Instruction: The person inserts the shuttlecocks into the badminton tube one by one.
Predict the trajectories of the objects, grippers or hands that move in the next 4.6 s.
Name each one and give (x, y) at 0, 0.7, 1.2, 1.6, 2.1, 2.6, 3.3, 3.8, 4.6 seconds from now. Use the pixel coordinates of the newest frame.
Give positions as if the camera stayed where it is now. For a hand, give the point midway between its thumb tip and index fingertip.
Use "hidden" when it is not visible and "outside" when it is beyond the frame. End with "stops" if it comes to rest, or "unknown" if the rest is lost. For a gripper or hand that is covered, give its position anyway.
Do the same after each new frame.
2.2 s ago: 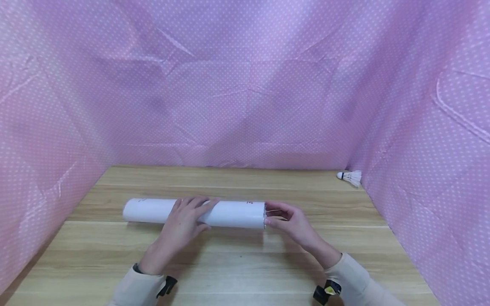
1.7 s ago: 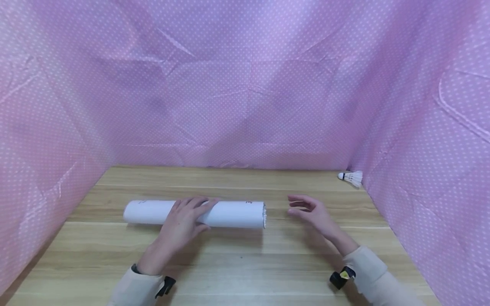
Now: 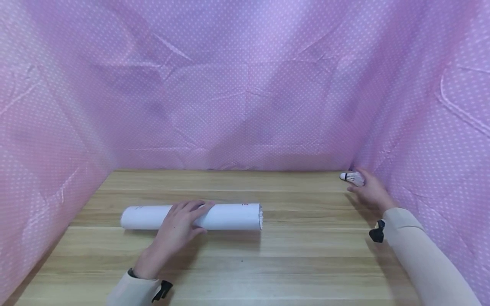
white feather shuttlecock: (353, 178) (347, 177) (347, 177) (345, 177) (345, 180) (344, 181) (327, 188) (308, 191) (289, 205)
right hand: (353, 178) (348, 177) (349, 179) (349, 179) (348, 181) (349, 183) (335, 186) (318, 191) (300, 205)

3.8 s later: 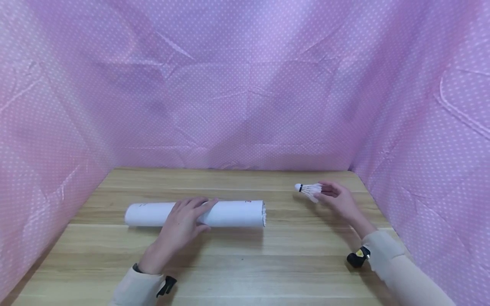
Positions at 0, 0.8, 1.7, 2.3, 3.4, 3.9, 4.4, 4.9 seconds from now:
white feather shuttlecock: (309, 190) (292, 204) (278, 212) (273, 212) stops
right hand: (318, 190) (301, 204) (285, 212) (272, 213) stops

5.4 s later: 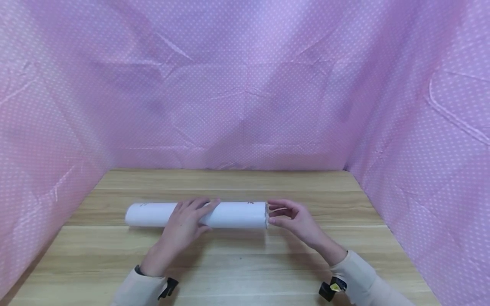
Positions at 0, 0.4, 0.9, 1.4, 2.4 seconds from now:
white badminton tube: (196, 215) (196, 214) (196, 214) (196, 213) (187, 205)
left hand: (212, 217) (212, 216) (213, 216) (213, 215) (207, 205)

